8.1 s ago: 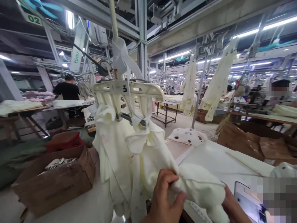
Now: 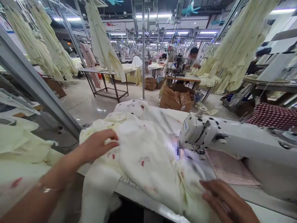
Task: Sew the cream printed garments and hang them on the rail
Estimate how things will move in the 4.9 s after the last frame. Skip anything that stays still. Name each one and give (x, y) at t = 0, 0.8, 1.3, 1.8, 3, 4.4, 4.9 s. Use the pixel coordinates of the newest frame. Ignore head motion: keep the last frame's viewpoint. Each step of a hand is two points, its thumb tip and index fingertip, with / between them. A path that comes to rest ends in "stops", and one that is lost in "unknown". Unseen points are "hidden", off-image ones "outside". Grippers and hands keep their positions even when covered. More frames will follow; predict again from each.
cream printed garment: (137, 158) (124, 165) (119, 161) (122, 165) (122, 167) (137, 170) (120, 164)
left hand: (120, 144)/(120, 144) (163, 191)/(155, 191) (150, 147)/(152, 149) (155, 176)/(160, 174) (124, 152)/(128, 138) (148, 152)/(149, 150) (150, 178)/(153, 169)
right hand: (200, 191)/(198, 175) (204, 194)/(198, 182) (158, 183)/(158, 179) (185, 206)/(178, 188) (169, 203)/(165, 191) outside/(212, 218) (150, 201)/(160, 185)

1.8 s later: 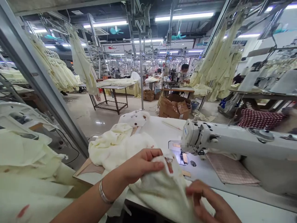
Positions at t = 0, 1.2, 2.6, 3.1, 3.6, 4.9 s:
cream printed garment: (137, 164) (134, 169) (147, 171) (133, 166) (139, 163) (132, 178)
left hand: (167, 166)/(170, 167) (136, 155)/(137, 143) (155, 154)/(156, 154) (160, 174)/(162, 168) (174, 217)/(169, 203) (157, 120)/(151, 122)
right hand: (192, 194)/(185, 181) (178, 202)/(173, 191) outside/(218, 211) (162, 197)/(169, 183) outside/(179, 193) unknown

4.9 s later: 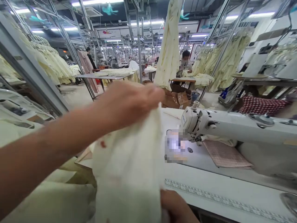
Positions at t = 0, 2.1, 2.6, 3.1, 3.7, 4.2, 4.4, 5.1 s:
cream printed garment: (128, 161) (150, 167) (137, 159) (136, 150) (134, 149) (133, 149) (133, 148) (134, 144)
left hand: (154, 104)/(148, 108) (168, 131)/(164, 134) (172, 143)/(172, 143) (169, 139)/(170, 140) (181, 169)/(181, 156) (182, 169)/(184, 157) (182, 167)/(183, 155) (179, 158)/(180, 148)

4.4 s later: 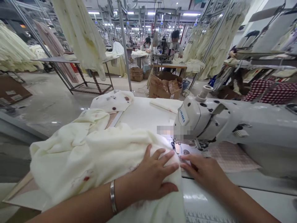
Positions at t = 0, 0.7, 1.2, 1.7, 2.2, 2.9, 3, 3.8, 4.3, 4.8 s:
cream printed garment: (107, 164) (107, 158) (108, 157) (112, 157) (111, 152) (109, 151) (110, 150) (117, 139) (117, 143) (115, 146)
left hand: (178, 190)/(179, 166) (174, 172)/(175, 155) (174, 169)/(174, 154) (171, 169)/(174, 165) (171, 154)/(171, 155) (162, 147)/(166, 140) (163, 148)/(166, 140) (155, 161)/(160, 160) (154, 170)/(157, 166) (163, 152)/(160, 156)
right hand: (184, 161)/(181, 159) (193, 148)/(193, 152) (189, 149)/(189, 151) (179, 195)/(172, 192) (180, 173)/(173, 172) (180, 173)/(183, 181) (182, 174)/(185, 183) (172, 177)/(170, 163) (172, 183)/(172, 173) (177, 161)/(175, 162)

